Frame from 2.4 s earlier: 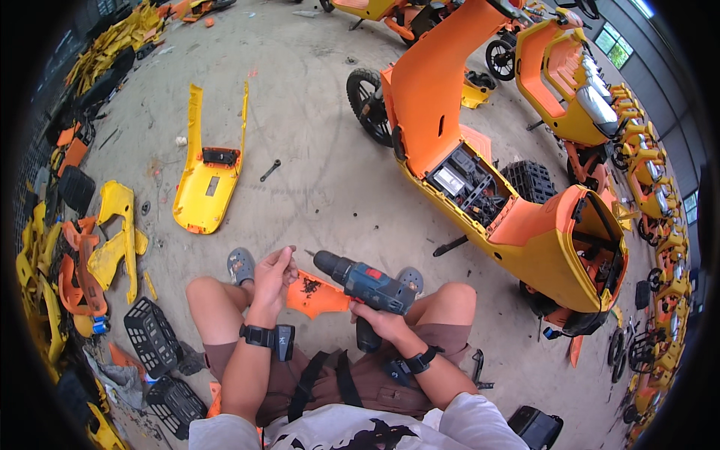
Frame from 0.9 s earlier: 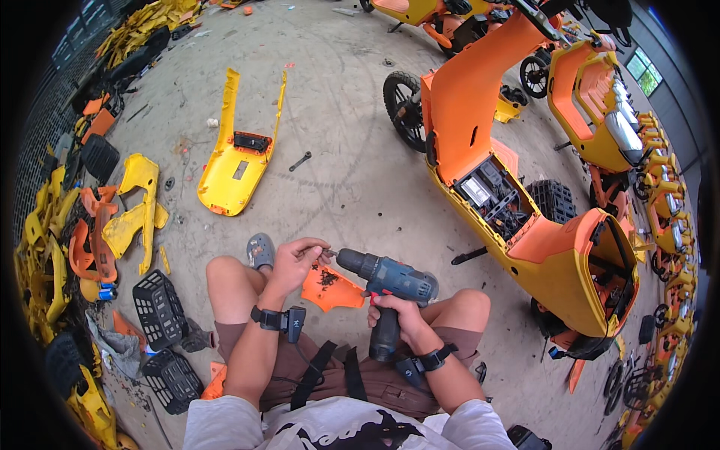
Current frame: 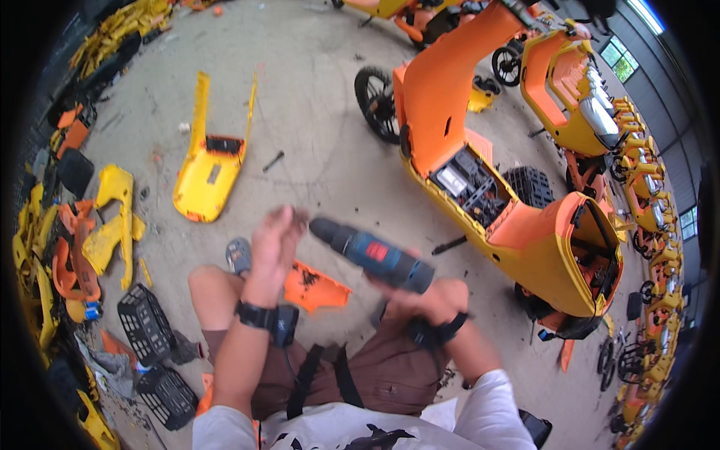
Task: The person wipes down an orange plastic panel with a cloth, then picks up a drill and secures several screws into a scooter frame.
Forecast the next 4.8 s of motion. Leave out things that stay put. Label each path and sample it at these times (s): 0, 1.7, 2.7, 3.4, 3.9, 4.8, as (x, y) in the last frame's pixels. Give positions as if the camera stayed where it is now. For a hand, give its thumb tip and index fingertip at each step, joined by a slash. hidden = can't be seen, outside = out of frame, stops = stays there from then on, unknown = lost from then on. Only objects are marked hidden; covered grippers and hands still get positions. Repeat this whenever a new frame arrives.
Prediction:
blue cordless drill: (374, 254) (413, 260) stops
right hand: (374, 280)/(375, 264) (409, 284)/(423, 267) (407, 284)/(422, 268) (411, 282)/(424, 267) (392, 196)/(392, 205) (430, 220)/(423, 221)

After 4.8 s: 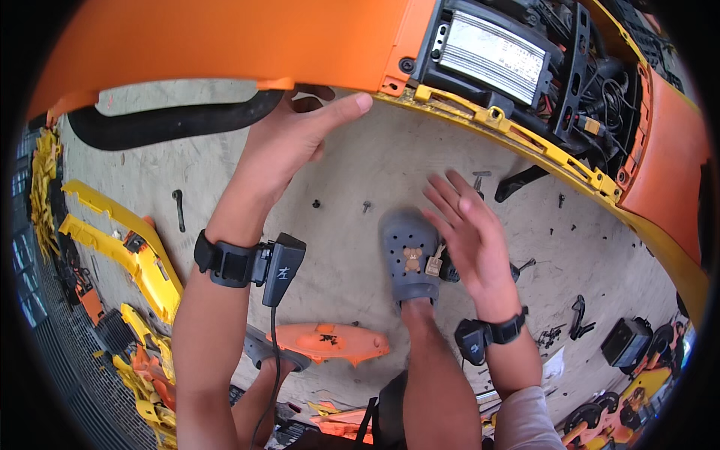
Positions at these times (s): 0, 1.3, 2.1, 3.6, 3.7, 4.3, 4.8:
blue cordless drill: (451, 268) (349, 313) (351, 297) (414, 205) (413, 205) hidden hidden
left hand: (359, 100)/(333, 100) (267, 247)/(287, 240) (251, 246)/(267, 244) (304, 82)/(335, 90) (307, 80)/(337, 88) (295, 62)/(297, 68) (258, 99)/(243, 80)
right hand: (468, 200)/(450, 176) (372, 325)/(363, 304) (367, 306)/(355, 288) (379, 221)/(375, 208) (383, 212)/(374, 203) (374, 183)/(361, 178) (331, 177)/(326, 166)

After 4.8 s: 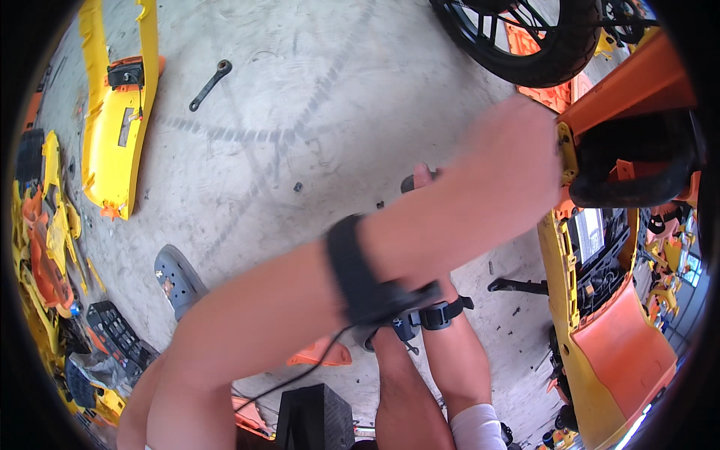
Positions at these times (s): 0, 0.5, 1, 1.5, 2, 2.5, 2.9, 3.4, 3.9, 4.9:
blue cordless drill: hidden (486, 195) (484, 180) (481, 179) (452, 234) (438, 280) (422, 282) (410, 281) (410, 282) (438, 287)
left hand: (551, 163)/(537, 123) (472, 235)/(468, 178) (466, 219)/(463, 163) (471, 219)/(468, 165) (408, 209)/(400, 194) (234, 348)/(239, 348) (286, 330)/(268, 324) (296, 334)/(283, 327) (284, 342)/(281, 344) (591, 156)/(567, 127)
right hand: (446, 208)/(437, 191) (450, 192)/(456, 176) (441, 184)/(469, 173) (447, 188)/(475, 178) (453, 241)/(484, 219) (435, 286)/(450, 269) (419, 295)/(432, 267) (417, 296)/(427, 268) (415, 295)/(427, 266) (551, 266)/(594, 250)

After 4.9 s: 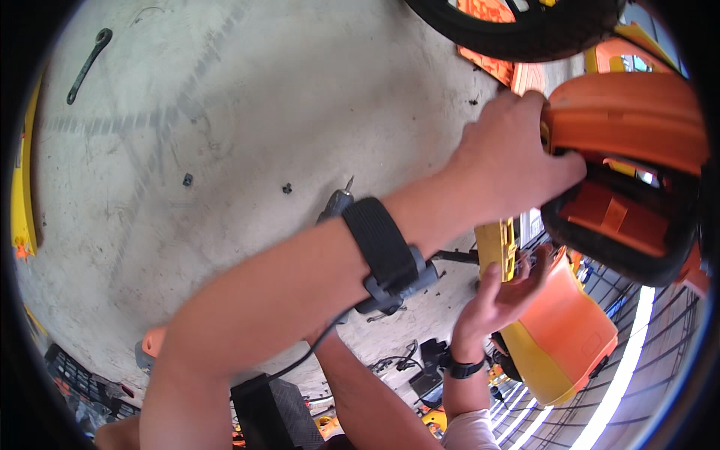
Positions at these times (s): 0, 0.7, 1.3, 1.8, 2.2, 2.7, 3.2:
left hand: (566, 165)/(536, 120) (555, 160)/(551, 122) (554, 141)/(546, 103) (553, 149)/(552, 114) (557, 145)/(552, 110) (565, 150)/(550, 88) (545, 219)/(529, 100)
right hand: (497, 263)/(544, 250) (526, 204)/(545, 185) (515, 182)/(560, 173) (521, 193)/(553, 180) (519, 196)/(561, 184) (499, 169)/(552, 172) (486, 173)/(540, 174)

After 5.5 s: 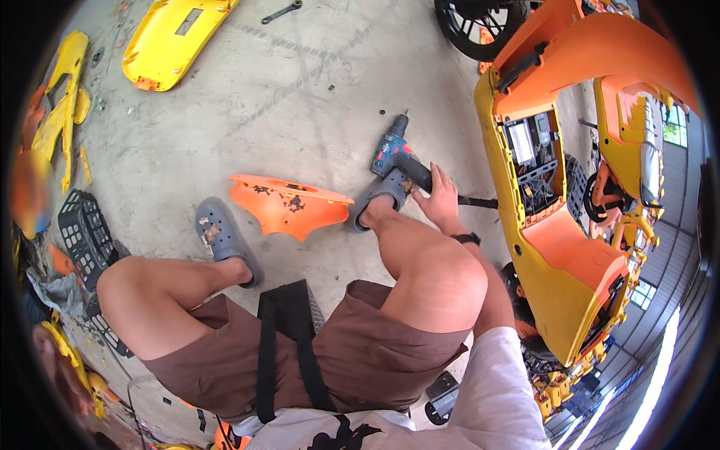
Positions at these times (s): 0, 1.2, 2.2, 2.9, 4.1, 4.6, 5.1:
blue cordless drill: (393, 150) (393, 150) (393, 150) (449, 172) (427, 423) stops
small dark screw: hidden hidden hidden (271, 218) (309, 331) (305, 311) (305, 310)
right hand: (416, 191)/(435, 163) (398, 179)/(412, 158) (401, 175)/(412, 157) (454, 209)/(465, 195) (392, 428)/(369, 381) (389, 422)/(367, 393) (391, 423)/(365, 390)

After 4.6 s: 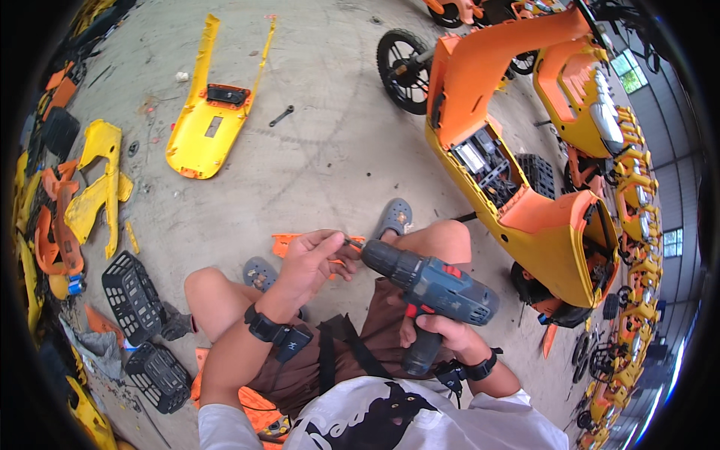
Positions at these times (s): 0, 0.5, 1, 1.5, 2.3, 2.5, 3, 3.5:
blue cordless drill: (436, 288) (436, 287) (459, 279) (526, 184) (515, 171) (514, 171) (502, 187) (503, 195)
small dark screw: (347, 241) (346, 243) (388, 237) (446, 192) (494, 153) (491, 152) (472, 160) (473, 166)
left hand: (337, 236)/(350, 239) (339, 238)/(348, 237) (350, 220)/(374, 225) (426, 186)/(419, 192) (457, 161)/(449, 161) (458, 162)/(451, 163) (458, 161)/(452, 164) (456, 147)/(441, 158)
right hand: (420, 320)/(397, 302) (421, 319)/(395, 302) (454, 315)/(414, 300) (523, 189)/(505, 171) (516, 190)/(506, 198) (511, 189)/(499, 199) (491, 196)/(473, 205) (493, 201)/(477, 206)

